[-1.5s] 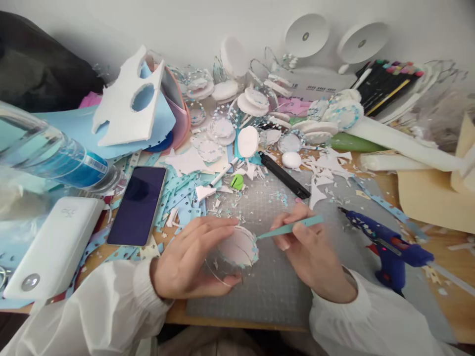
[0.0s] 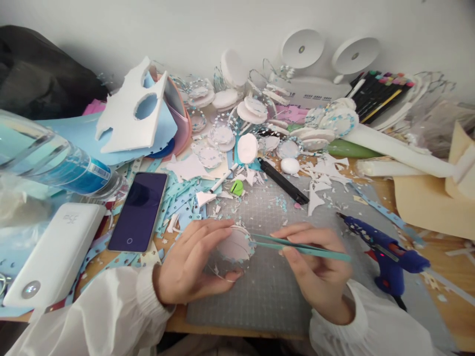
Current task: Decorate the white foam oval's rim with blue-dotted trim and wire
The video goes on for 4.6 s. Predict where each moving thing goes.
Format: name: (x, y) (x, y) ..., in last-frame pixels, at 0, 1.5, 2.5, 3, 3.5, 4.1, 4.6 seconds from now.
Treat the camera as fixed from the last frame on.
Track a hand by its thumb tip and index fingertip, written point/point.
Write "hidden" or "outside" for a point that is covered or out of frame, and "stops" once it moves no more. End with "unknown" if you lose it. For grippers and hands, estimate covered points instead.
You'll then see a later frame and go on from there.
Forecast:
white foam oval with wire loops and blue trim: (235, 245) (236, 257) stops
teal tweezers: (301, 248) (293, 239) (293, 239) (285, 234) (291, 235) (303, 251) (303, 258)
left hand: (237, 266)/(237, 231) (239, 284)/(235, 238) (240, 275)/(241, 239) (239, 271)/(241, 237) (241, 280)/(242, 241) stops
right hand: (287, 242)/(291, 243) (286, 238)/(287, 235) (281, 237)/(285, 237) (278, 232)/(281, 233) (280, 233)/(283, 233) (283, 247)/(290, 247) (280, 253)/(286, 252)

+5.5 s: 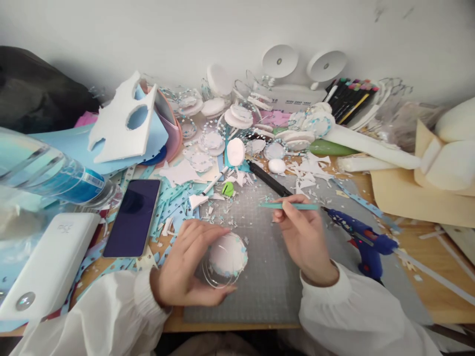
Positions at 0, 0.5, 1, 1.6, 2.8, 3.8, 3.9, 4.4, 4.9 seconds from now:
white foam oval with wire loops and blue trim: (228, 255) (230, 273) stops
teal tweezers: (289, 207) (292, 210) (283, 207) (288, 218) (265, 244) (252, 256) (253, 256) (258, 231) (253, 233)
left hand: (234, 283)/(231, 233) (238, 307)/(245, 256) (198, 238)/(209, 231) (207, 229)/(214, 223) (195, 224)/(213, 222) (193, 224)/(209, 230) (194, 223)/(209, 231) (215, 236)/(221, 235) (222, 242)/(227, 238)
right hand: (284, 203)/(287, 203) (276, 206)/(285, 208) (273, 205)/(278, 211) (275, 215)/(283, 219) (249, 248)/(255, 250) (240, 255)/(240, 260) (240, 254)/(239, 259) (253, 230)/(265, 234) (252, 228)/(262, 233)

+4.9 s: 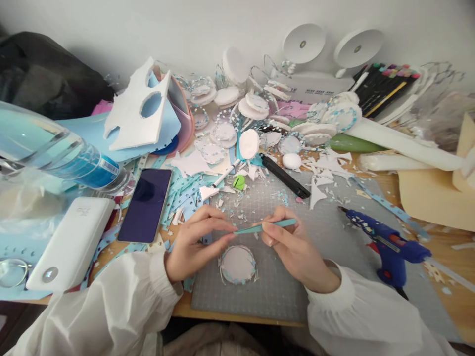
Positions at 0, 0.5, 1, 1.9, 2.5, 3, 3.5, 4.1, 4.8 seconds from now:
teal tweezers: (266, 227) (268, 226) (277, 230) (295, 223) (221, 269) (199, 269) (198, 268) (206, 261) (208, 262)
blue hot glue gun: (389, 243) (389, 243) (389, 243) (389, 243) (389, 243) (389, 243) (434, 243) (295, 216) (293, 221)
left hand: (232, 234)/(238, 231) (230, 234)/(234, 232) (232, 230)/(235, 232) (231, 229)/(236, 240) (228, 239)/(226, 257) (225, 232)/(211, 256) (226, 232)/(209, 256) (230, 237)/(214, 257) (232, 241)/(215, 260)
right hand: (265, 222)/(275, 228) (268, 221)/(276, 225) (271, 232)/(283, 232) (281, 221)/(295, 226) (243, 280)/(223, 280) (380, 266)/(396, 262) (379, 241)/(399, 267) (283, 226)/(295, 243) (282, 229)/(296, 247)

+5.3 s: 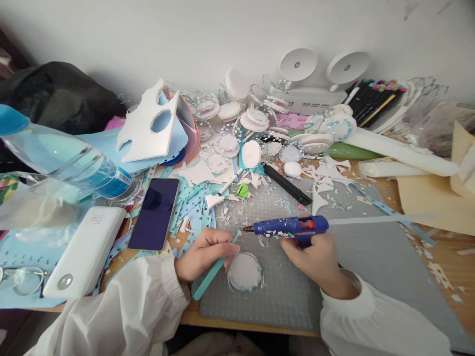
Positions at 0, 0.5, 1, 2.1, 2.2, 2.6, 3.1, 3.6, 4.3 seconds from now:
white foam oval with wire loops and blue trim: (244, 271) (244, 271) (244, 271) (246, 263) (249, 260) (255, 260) (254, 262) stops
teal tweezers: (216, 268) (219, 268) (226, 271) (319, 219) (322, 223) (317, 240) (314, 246) (317, 253) (319, 245)
blue hot glue gun: (296, 228) (400, 237) (396, 241) stops
left hand: (239, 246)/(223, 264) (238, 242)/(226, 264) (238, 239)/(237, 261) (249, 286)/(257, 251) (250, 282)/(258, 246) (253, 289)/(255, 243) (255, 293)/(254, 247) (255, 291)/(255, 246) (257, 295)/(255, 251)
right hand: (287, 234)/(296, 249) (371, 238)/(391, 248) (371, 292)/(381, 298) (304, 218)/(310, 218) (308, 221)/(315, 223) (296, 239)/(306, 240) (291, 245)/(300, 244) (290, 252)/(298, 246) (294, 243)/(303, 242)

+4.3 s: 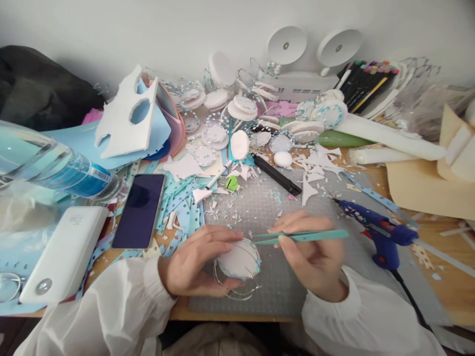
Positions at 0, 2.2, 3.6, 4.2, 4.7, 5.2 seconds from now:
white foam oval with wire loops and blue trim: (240, 259) (240, 233) (228, 244) (234, 256) stops
teal tweezers: (302, 237) (284, 208) (299, 192) (302, 199) (277, 223) (268, 233)
left hand: (243, 290)/(238, 247) outside (228, 254)/(228, 225) (240, 277)/(241, 238) (226, 241)/(228, 235) (228, 237)/(230, 238)
right hand: (279, 236)/(285, 235) (275, 208)/(277, 209) (288, 192)/(286, 196) (286, 200)/(289, 200) (269, 224)/(271, 224) (259, 235)/(260, 236)

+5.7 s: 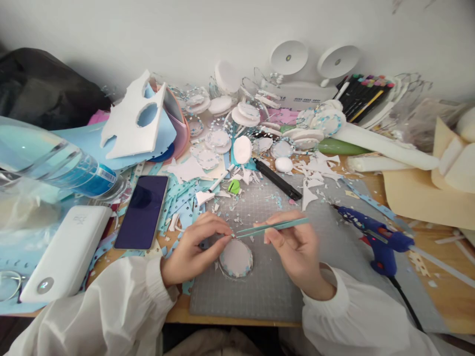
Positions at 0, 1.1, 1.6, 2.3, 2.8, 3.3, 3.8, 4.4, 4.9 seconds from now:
teal tweezers: (272, 226) (294, 208) (312, 241) (233, 316) outside (179, 319) (203, 268) stops
blue hot glue gun: (379, 233) (379, 233) (379, 233) (379, 233) (379, 233) (380, 237) (424, 231) (293, 222) (290, 226)
right hand: (269, 229)/(271, 225) (286, 208)/(287, 210) (297, 240)/(299, 240) (255, 348)/outside (297, 326)/(281, 325) (366, 253)/(386, 258) (357, 232)/(386, 257) (275, 228)/(284, 233) (273, 231)/(280, 233)

